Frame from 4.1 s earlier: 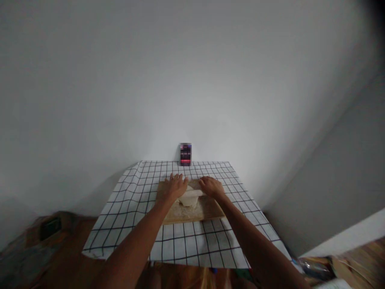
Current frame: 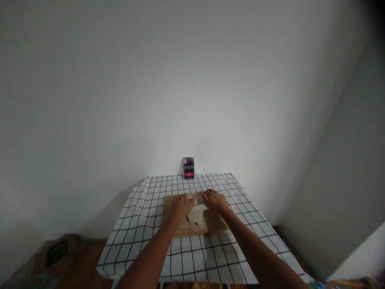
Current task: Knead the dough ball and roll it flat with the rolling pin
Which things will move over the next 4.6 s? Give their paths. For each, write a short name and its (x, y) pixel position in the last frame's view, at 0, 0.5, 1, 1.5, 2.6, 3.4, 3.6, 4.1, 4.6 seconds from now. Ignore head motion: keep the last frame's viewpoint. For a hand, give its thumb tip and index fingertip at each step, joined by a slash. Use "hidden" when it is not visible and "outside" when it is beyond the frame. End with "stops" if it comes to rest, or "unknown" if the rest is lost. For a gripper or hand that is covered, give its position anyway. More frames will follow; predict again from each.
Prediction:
wooden rolling pin: (198, 208) (197, 205) (193, 206) (194, 204) (191, 205) (191, 208) (191, 209) stops
left hand: (191, 199)/(188, 199) (189, 202)/(187, 202) (189, 178)/(189, 182) (186, 196)/(187, 191) (186, 193)/(186, 191) (185, 196)/(185, 196) (185, 200)/(185, 194) (185, 203)/(185, 202) (184, 203)/(185, 202)
right hand: (205, 194)/(206, 197) (210, 193)/(209, 206) (207, 194)/(209, 204) (205, 194)/(208, 200) (201, 194)/(203, 195) (197, 195)/(197, 196) (199, 199)/(199, 195) (199, 205)/(200, 201) (199, 204)/(199, 203)

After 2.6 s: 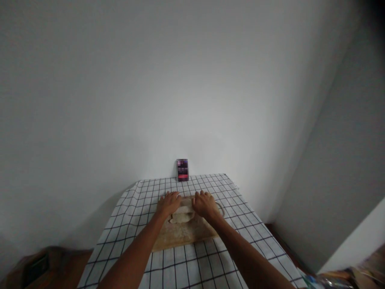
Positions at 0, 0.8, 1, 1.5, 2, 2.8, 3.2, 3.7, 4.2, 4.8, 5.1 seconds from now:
wooden rolling pin: (185, 210) (185, 213) (186, 214) (185, 219) (186, 217) (187, 212) (185, 210) (184, 210) (186, 212) (186, 217) (187, 213)
left hand: (179, 197)/(180, 194) (179, 200)/(179, 200) (179, 205)/(179, 198) (179, 209)/(179, 207) (178, 208)/(179, 206) (182, 198)/(181, 202) (178, 196)/(176, 201) (178, 198)/(177, 202) (177, 201)/(179, 200) (177, 208)/(179, 202) (178, 203)/(178, 201)
right hand: (195, 197)/(198, 198) (192, 199)/(192, 200) (193, 203)/(194, 198) (193, 210)/(194, 206) (193, 208)/(194, 207) (192, 199)/(193, 201) (192, 195)/(195, 199) (193, 196)/(195, 199) (194, 199)/(195, 200) (197, 207)/(197, 208) (195, 201)/(196, 203)

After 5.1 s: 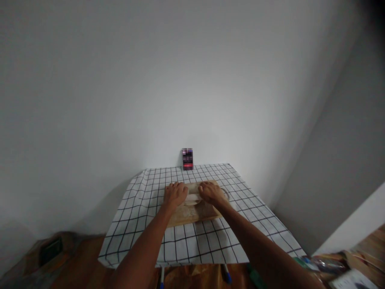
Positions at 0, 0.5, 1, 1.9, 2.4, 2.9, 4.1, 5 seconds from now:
right hand: (201, 186)/(202, 189) (200, 182)/(201, 185) (202, 187)/(202, 189) (199, 179)/(200, 182) (203, 187)/(203, 188) (203, 193)/(204, 195) (200, 182)/(201, 183) (203, 194)/(203, 196)

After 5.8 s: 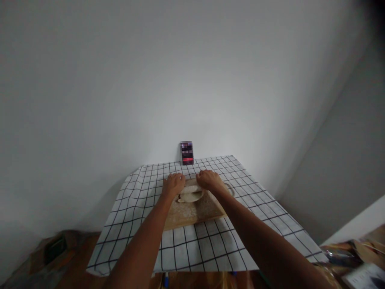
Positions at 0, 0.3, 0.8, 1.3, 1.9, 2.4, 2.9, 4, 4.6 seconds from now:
wooden rolling pin: (191, 189) (192, 193) (194, 203) (192, 194) (188, 184) (191, 187) (195, 194) (189, 184) (194, 189)
left hand: (182, 177)/(183, 179) (183, 184)/(183, 179) (182, 198)/(184, 188) (182, 187)/(183, 185) (180, 173)/(179, 173) (184, 180)/(183, 180) (188, 189)/(188, 184) (184, 171)/(181, 178) (184, 180)/(183, 183)
right hand: (199, 174)/(201, 177) (202, 181)/(202, 182) (204, 195)/(204, 192) (201, 182)/(202, 186) (191, 165)/(196, 171) (196, 171)/(201, 176) (202, 183)/(205, 186) (197, 168)/(198, 173) (199, 177)/(200, 181)

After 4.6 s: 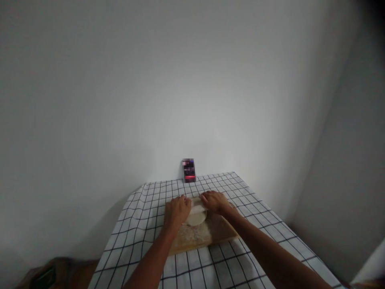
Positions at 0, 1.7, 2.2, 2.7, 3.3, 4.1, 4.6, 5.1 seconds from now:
wooden rolling pin: (197, 209) (193, 203) (194, 204) (195, 205) (199, 214) (204, 251) (236, 207) (209, 199)
left hand: (187, 199)/(186, 202) (184, 195)/(182, 197) (184, 195)/(181, 197) (185, 197)/(182, 198) (190, 208)/(189, 204) (207, 208)/(195, 204) (195, 216)/(197, 206) (175, 180)/(181, 180)
right hand: (202, 196)/(203, 200) (201, 189)/(203, 193) (202, 190)/(204, 194) (203, 191)/(205, 196) (209, 204)/(208, 207) (207, 235)/(212, 226) (224, 208)/(229, 217) (211, 207)/(219, 213)

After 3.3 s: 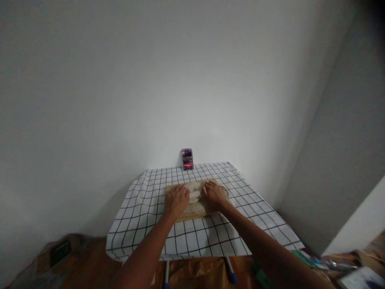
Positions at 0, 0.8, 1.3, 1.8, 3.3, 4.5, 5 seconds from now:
wooden rolling pin: (195, 194) (197, 221) (225, 187) (203, 181) (192, 189) (192, 187) (191, 186)
left hand: (187, 189)/(186, 186) (201, 189)/(191, 187) (191, 195)/(193, 188) (174, 165)/(180, 166) (186, 184)/(185, 185) (187, 178)/(185, 181) (185, 178)/(184, 182)
right hand: (203, 186)/(203, 189) (201, 210)/(205, 203) (216, 187)/(219, 196) (204, 188)/(211, 193) (198, 179)/(199, 183) (198, 176)/(200, 182) (197, 176)/(198, 180)

